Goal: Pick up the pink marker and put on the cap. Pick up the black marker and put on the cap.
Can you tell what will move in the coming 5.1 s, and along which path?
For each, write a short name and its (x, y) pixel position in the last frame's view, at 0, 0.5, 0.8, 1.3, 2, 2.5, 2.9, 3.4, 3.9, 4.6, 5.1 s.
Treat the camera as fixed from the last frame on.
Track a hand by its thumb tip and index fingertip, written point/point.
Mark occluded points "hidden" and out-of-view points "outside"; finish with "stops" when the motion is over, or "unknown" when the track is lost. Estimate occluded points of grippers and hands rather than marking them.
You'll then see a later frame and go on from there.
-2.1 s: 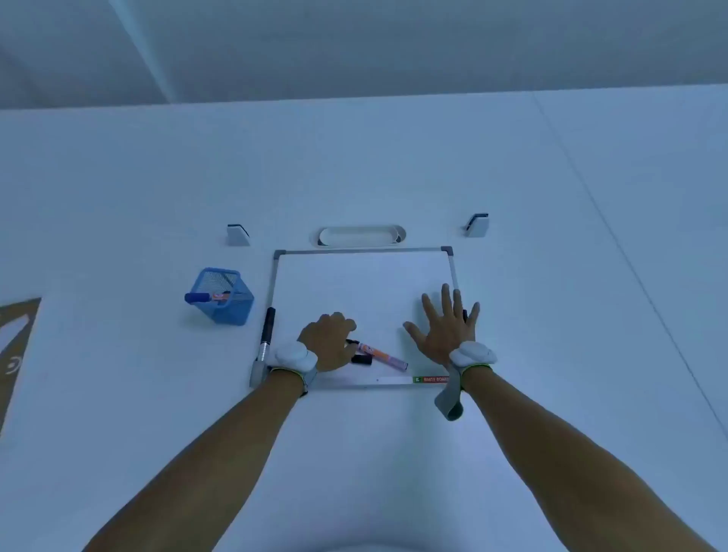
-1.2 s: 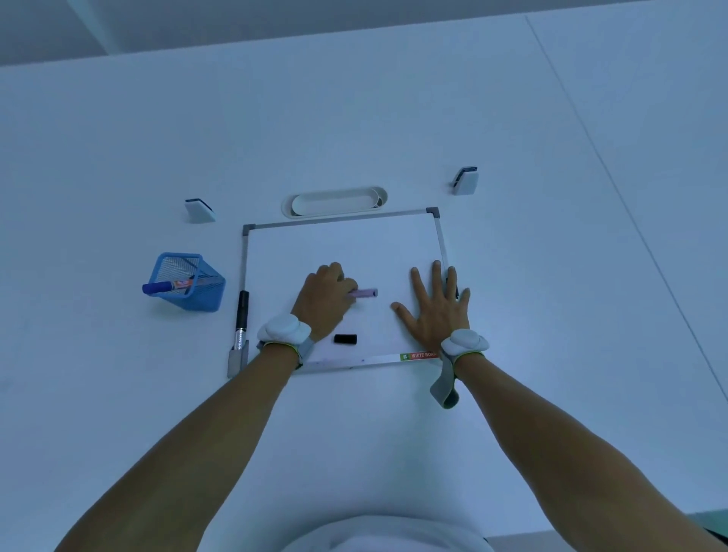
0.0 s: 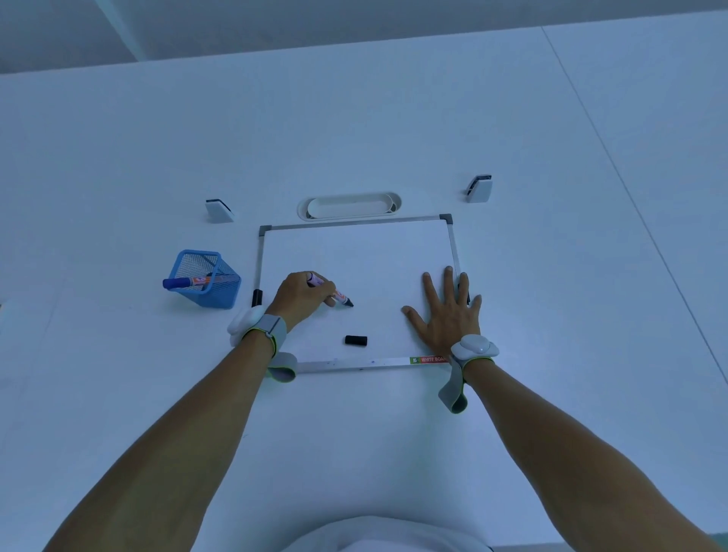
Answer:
pink marker: (331, 293) (329, 292) (317, 290) (295, 301) (323, 295) (332, 305) (343, 313) (258, 320) (221, 360) hidden hidden
black cap of pink marker: (356, 340) (356, 340) (356, 340) (355, 340) (373, 287) (355, 299) (361, 304) (263, 303) (221, 348) hidden hidden
black marker with white barrel: (453, 323) (453, 323) (453, 323) (453, 323) (453, 323) (453, 323) (453, 323) (453, 307) (458, 309) (357, 317) (329, 350)
black cap of white-barrel marker: (454, 299) (454, 299) (454, 299) (454, 299) (454, 299) (454, 299) (454, 299) (452, 298) (458, 298) (345, 295) (320, 332)
left hand: (331, 284)/(336, 291) (329, 285)/(334, 294) (315, 285)/(319, 291) (288, 298)/(287, 300) (307, 300)/(319, 296) (327, 305)/(333, 303) (341, 315)/(347, 302) (260, 331)/(256, 307) (224, 376)/(213, 359) (302, 299)/(309, 296) (323, 306)/(326, 313)
right hand: (408, 307)/(430, 275) (408, 307)/(429, 275) (408, 307)/(428, 277) (354, 346)/(358, 334) (382, 279)/(386, 283) (362, 290)/(367, 293) (368, 293)/(370, 296) (444, 311)/(458, 301) (465, 311)/(469, 309) (366, 303)/(362, 289) (338, 323)/(340, 342)

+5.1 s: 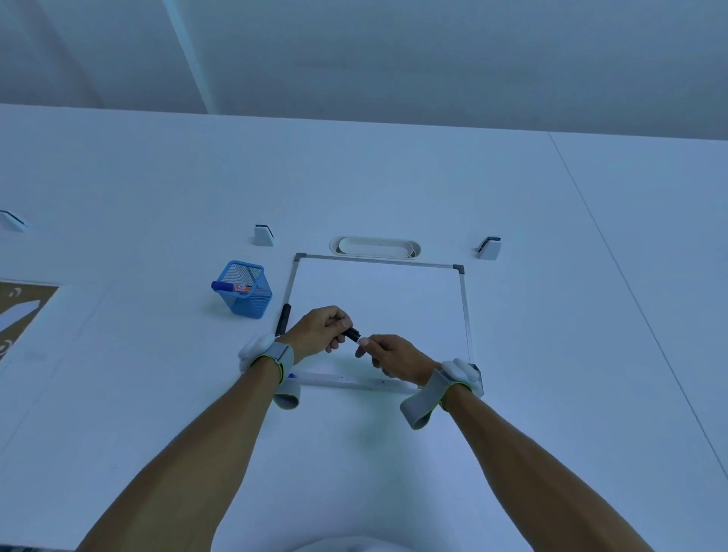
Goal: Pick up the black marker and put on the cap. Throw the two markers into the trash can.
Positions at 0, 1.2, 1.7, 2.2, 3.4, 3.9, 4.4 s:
black marker with white barrel: (363, 340) (387, 333) (378, 334) (394, 336) (291, 340) (213, 347) (121, 409)
black cap of white-barrel marker: (350, 333) (330, 314) (323, 323) (319, 328) (257, 340) (174, 337) (82, 382)
left hand: (348, 320)/(349, 328) (329, 299)/(327, 312) (323, 309)/(320, 322) (319, 314)/(315, 325) (255, 332)/(264, 332) (188, 332)/(195, 322) (107, 377)/(109, 360)
right hand: (360, 336)/(358, 355) (394, 339)/(390, 336) (382, 330)/(380, 334) (396, 334)/(401, 343) (304, 339)/(299, 338) (224, 357)/(224, 355) (229, 376)/(235, 378)

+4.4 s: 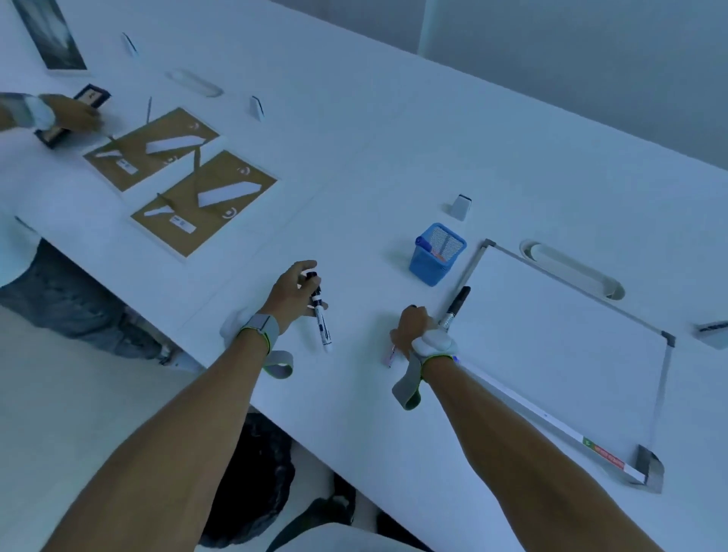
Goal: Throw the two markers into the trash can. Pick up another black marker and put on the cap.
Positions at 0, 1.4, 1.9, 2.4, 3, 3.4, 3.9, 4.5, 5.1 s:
pink marker: (395, 351) (213, 499) (165, 525) (142, 543) hidden hidden hidden hidden hidden
black marker with white barrel: (320, 315) outside outside outside hidden hidden hidden hidden hidden
black cap of white-barrel marker: (312, 281) (107, 547) hidden hidden hidden hidden hidden hidden hidden
black marker with gray barrel: (453, 310) (453, 310) (453, 310) (453, 310) (453, 310) (453, 310) (455, 292) (487, 325) (519, 358)
black cap of gray-barrel marker: (462, 295) (462, 295) (462, 295) (462, 295) (462, 295) (462, 295) (462, 291) (499, 326) (537, 362)
left hand: (318, 282)/(319, 268) outside/(104, 531) outside outside (298, 407)/(305, 409) (442, 381)/(437, 383) (472, 323)/(467, 304) (471, 296)/(477, 277) (541, 362)/(543, 356)
right hand: (398, 328)/(405, 335) (196, 496)/(187, 451) (143, 518)/(166, 512) (181, 480)/(189, 476) (381, 393)/(382, 386) (561, 401)/(566, 400) (591, 403)/(623, 385) (590, 400)/(623, 384) (592, 397)/(614, 387)

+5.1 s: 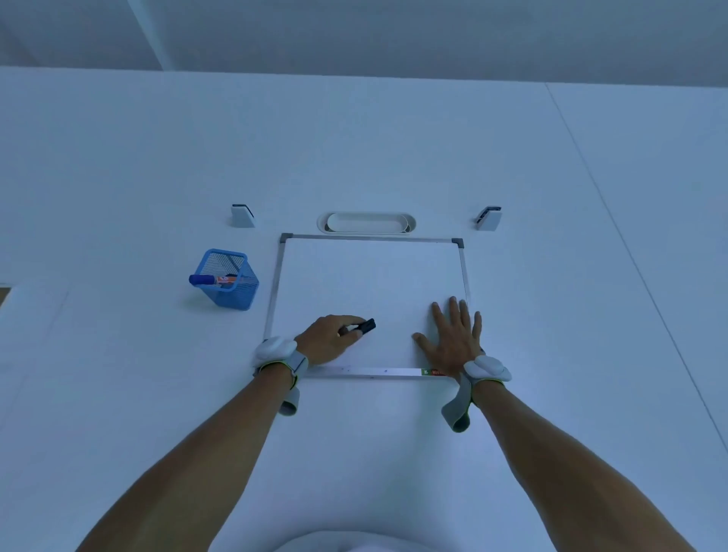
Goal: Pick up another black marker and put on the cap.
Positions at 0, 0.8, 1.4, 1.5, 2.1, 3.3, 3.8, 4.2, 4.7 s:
black marker with gray barrel: (356, 329) (362, 333) (342, 310) (349, 312) (334, 316) (344, 321) (350, 324) (349, 321) (302, 378)
black cap of gray-barrel marker: (367, 326) (385, 332) (415, 317) (419, 317) (416, 322) (387, 315) (379, 320) (374, 314) (319, 364)
left hand: (359, 329)/(364, 320) (367, 338)/(374, 340) (343, 310)/(342, 310) (351, 311)/(349, 310) (334, 314)/(331, 318) (343, 320)/(345, 323) (347, 325)/(346, 329) (349, 324)/(356, 330) (302, 395)/(300, 383)
right hand: (418, 330)/(436, 308) (388, 347)/(399, 328) (425, 319)/(425, 332) (428, 323)/(427, 333) (426, 323)/(427, 337) (389, 319)/(381, 313) (378, 323)/(371, 322) (379, 315)/(374, 321) (322, 356)/(327, 362)

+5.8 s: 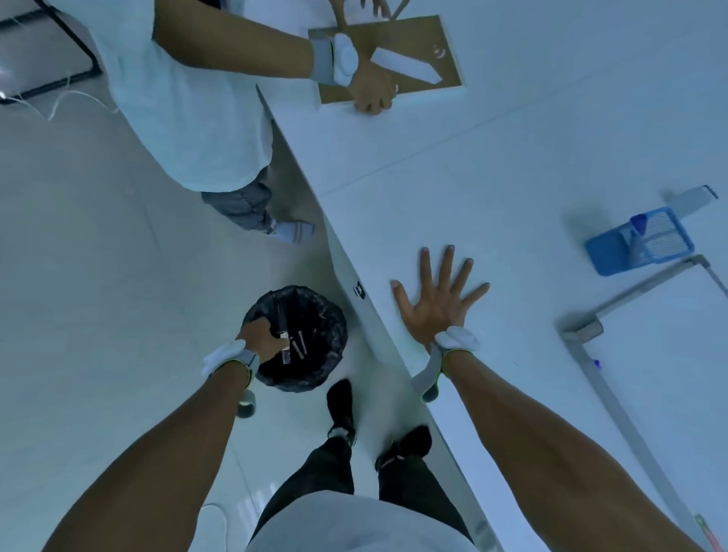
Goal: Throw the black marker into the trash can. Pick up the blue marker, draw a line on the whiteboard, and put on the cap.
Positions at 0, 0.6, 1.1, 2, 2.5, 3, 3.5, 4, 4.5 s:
blue marker with orange barrel: (637, 239) (637, 239) (637, 239) (631, 219) (618, 237) (638, 239) outside (691, 417) (696, 422)
blue marker cap: (638, 224) (638, 224) (638, 224) (634, 218) (683, 238) outside outside (709, 393) (704, 402)
left hand: (290, 340)/(277, 345) (365, 292)/(361, 296) (536, 365)/(523, 356) (694, 290)/(677, 266) (651, 252)/(658, 227) (705, 231)/(692, 227) outside outside outside
right hand: (398, 280)/(428, 250) (434, 299)/(445, 274) (613, 421)/(614, 418) outside outside outside outside outside outside/(726, 460)

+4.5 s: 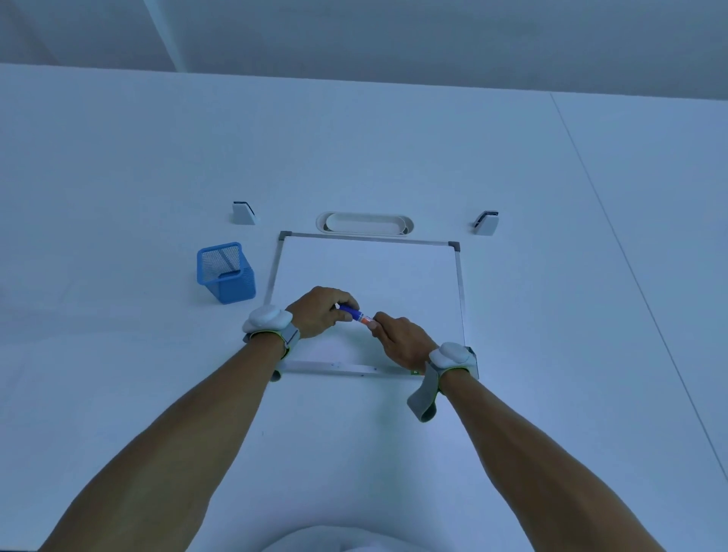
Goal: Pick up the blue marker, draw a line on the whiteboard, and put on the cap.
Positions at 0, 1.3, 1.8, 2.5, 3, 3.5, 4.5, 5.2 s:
blue marker with orange barrel: (366, 321) (392, 304) (394, 291) (372, 291) (361, 298) (358, 293) (261, 310) (267, 320)
blue marker cap: (350, 311) (320, 301) (311, 302) (323, 283) (340, 294) (340, 283) (265, 273) (271, 298)
left hand: (348, 313)/(355, 308) (321, 299)/(319, 303) (312, 300)/(311, 304) (316, 285)/(321, 277) (333, 293)/(341, 288) (337, 281)/(336, 275) (272, 274)/(267, 267) (271, 303)/(270, 301)
right hand: (371, 319)/(381, 332) (394, 298)/(396, 308) (389, 288)/(394, 295) (386, 294)/(378, 293) (377, 299)/(369, 298) (378, 299)/(372, 299) (413, 330)/(445, 301) (414, 330)/(445, 302)

